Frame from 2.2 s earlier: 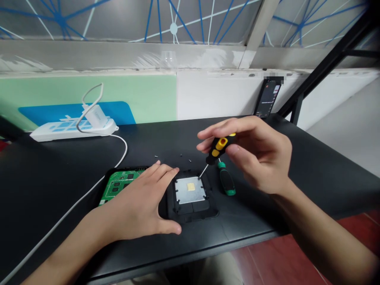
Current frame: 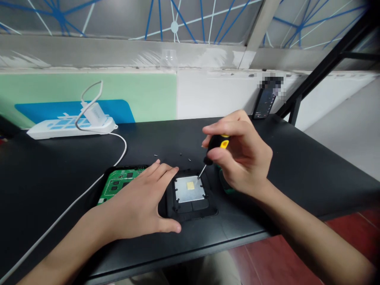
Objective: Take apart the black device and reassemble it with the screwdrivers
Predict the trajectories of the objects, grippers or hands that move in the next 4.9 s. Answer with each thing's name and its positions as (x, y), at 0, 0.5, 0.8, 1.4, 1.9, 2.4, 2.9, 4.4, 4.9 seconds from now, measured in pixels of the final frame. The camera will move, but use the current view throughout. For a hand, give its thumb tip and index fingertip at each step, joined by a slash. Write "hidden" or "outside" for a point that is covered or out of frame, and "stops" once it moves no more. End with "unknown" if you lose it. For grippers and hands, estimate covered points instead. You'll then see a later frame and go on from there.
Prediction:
black and yellow screwdriver: (214, 149) (214, 148) (208, 148) (214, 146) (213, 144) (211, 146) (211, 149) (220, 143) (213, 133)
right hand: (207, 155)/(205, 130) (206, 151)/(203, 130) (202, 157)/(205, 126) (227, 140)/(207, 124) (225, 140)/(213, 111) (214, 146)/(209, 114) (207, 151)/(210, 126) (224, 141)/(233, 117) (218, 132)/(226, 115)

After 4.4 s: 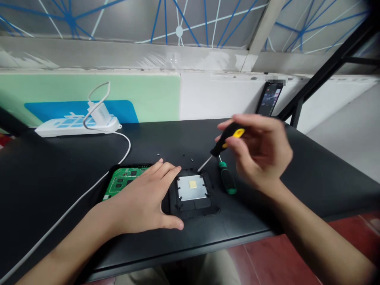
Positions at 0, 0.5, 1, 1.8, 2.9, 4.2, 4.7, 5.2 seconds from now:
black and yellow screwdriver: (223, 142) (215, 133) (213, 133) (221, 131) (224, 153) (229, 153) (229, 154) (234, 154)
black cover with metal plate: (193, 192) (193, 193) (193, 192) (192, 192) (187, 186) stops
small black screw: (184, 154) (184, 154) (183, 154) (190, 159) (197, 186) (201, 188) stops
left hand: (183, 224)/(180, 169) (183, 225)/(180, 169) (183, 223)/(181, 171) (182, 222)/(180, 170) (183, 212)/(180, 164) (191, 224)/(197, 191) (193, 225)/(199, 192) (192, 222)/(200, 192)
right hand: (227, 141)/(236, 117) (220, 132)/(229, 116) (217, 129)/(224, 118) (229, 122)/(235, 112) (233, 139)/(236, 137) (236, 141)/(239, 138) (237, 140)/(241, 137) (247, 142)/(251, 137)

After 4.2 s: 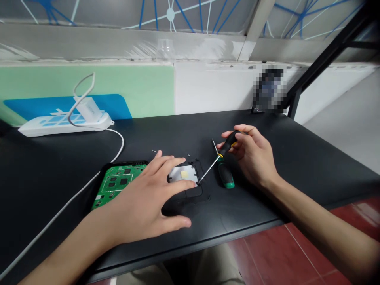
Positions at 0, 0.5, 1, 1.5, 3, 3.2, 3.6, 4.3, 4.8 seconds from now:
black and yellow screwdriver: (226, 146) (226, 147) (231, 147) (211, 151) (200, 146) (210, 152) (213, 148) (207, 151) (211, 149)
small black screw: (199, 183) (199, 183) (199, 182) (192, 186) hidden hidden hidden hidden hidden
left hand: (189, 220)/(194, 186) (191, 221)/(196, 188) (190, 218)/(197, 187) (171, 213)/(176, 160) (188, 209)/(178, 161) (188, 207)/(179, 162) (187, 209)/(177, 159) stops
right hand: (234, 133)/(237, 130) (235, 132)/(238, 129) (245, 134)/(249, 128) (212, 155)/(215, 127) (201, 148)/(200, 106) (201, 161)/(194, 130) (197, 152)/(199, 136) (221, 139)/(201, 122) (213, 143)/(212, 114)

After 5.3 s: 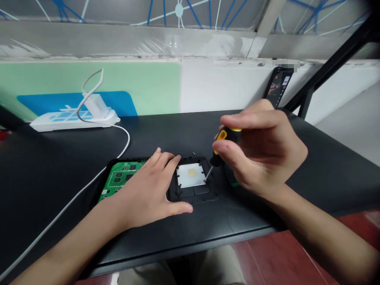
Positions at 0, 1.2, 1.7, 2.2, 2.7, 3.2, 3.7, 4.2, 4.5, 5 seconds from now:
black and yellow screwdriver: (221, 146) (222, 145) (222, 149) (224, 144) (225, 150) (219, 151) (217, 148) (223, 139) (244, 120) (214, 134)
black cover with metal plate: (192, 180) (191, 181) (192, 180) (191, 181) (191, 180) (191, 181) (191, 181) (199, 186) stops
left hand: (193, 207)/(182, 158) (193, 207)/(180, 158) (194, 207)/(183, 159) (193, 207)/(183, 159) (193, 208)/(181, 159) (192, 207)/(182, 158) (193, 207)/(181, 158) (199, 217)/(186, 164) (157, 142)/(157, 134) (150, 147)/(154, 141)
right hand: (211, 148)/(224, 122) (240, 140)/(221, 112) (239, 144)/(217, 119) (243, 137)/(217, 119) (233, 149)/(227, 124) (216, 148)/(212, 125) (216, 145)/(210, 123) (214, 145)/(217, 107) (242, 113)/(266, 71) (209, 140)/(218, 109)

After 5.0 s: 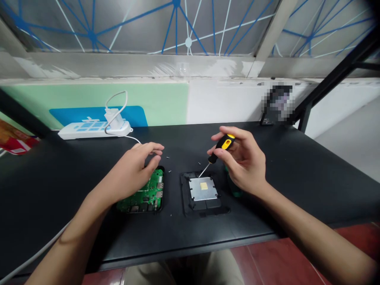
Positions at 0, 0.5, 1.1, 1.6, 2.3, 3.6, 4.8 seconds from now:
black and yellow screwdriver: (218, 150) (225, 152) (245, 138) (246, 137) (249, 136) (258, 130) (266, 127)
black cover with metal plate: (204, 193) (204, 193) (204, 193) (202, 198) (193, 194) (203, 195) (215, 194)
black case with green circuit board: (142, 194) (152, 188) (125, 187) stops
left hand: (163, 158)/(164, 151) (159, 211)/(164, 167) (155, 222)/(166, 168) (178, 222)/(194, 184) (170, 209)/(176, 172) (190, 220)/(194, 181) (226, 216)/(221, 177)
right hand: (214, 154)/(221, 130) (221, 156)/(226, 133) (244, 136)/(257, 115) (245, 133)/(258, 115) (250, 131)/(259, 115) (257, 123)/(265, 108) (269, 115)/(279, 104)

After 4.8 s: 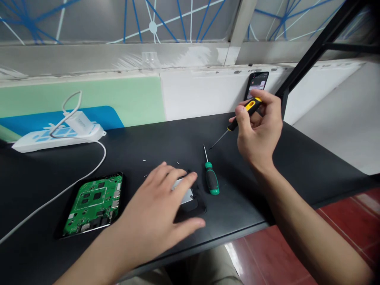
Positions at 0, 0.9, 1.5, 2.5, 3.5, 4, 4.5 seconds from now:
black and yellow screwdriver: (238, 120) (176, 152) (176, 153) (196, 164) (192, 171) (194, 171) hidden
black cover with metal plate: (187, 198) (179, 198) stops
left hand: (201, 217)/(197, 177) (143, 200)/(164, 193) (142, 204)/(167, 197) (145, 207)/(166, 201) stops
right hand: (239, 107)/(249, 94) (167, 137)/(170, 131) (165, 139)/(170, 130) (198, 159)/(205, 146) (193, 172)/(201, 153) (197, 170)/(208, 153) unknown

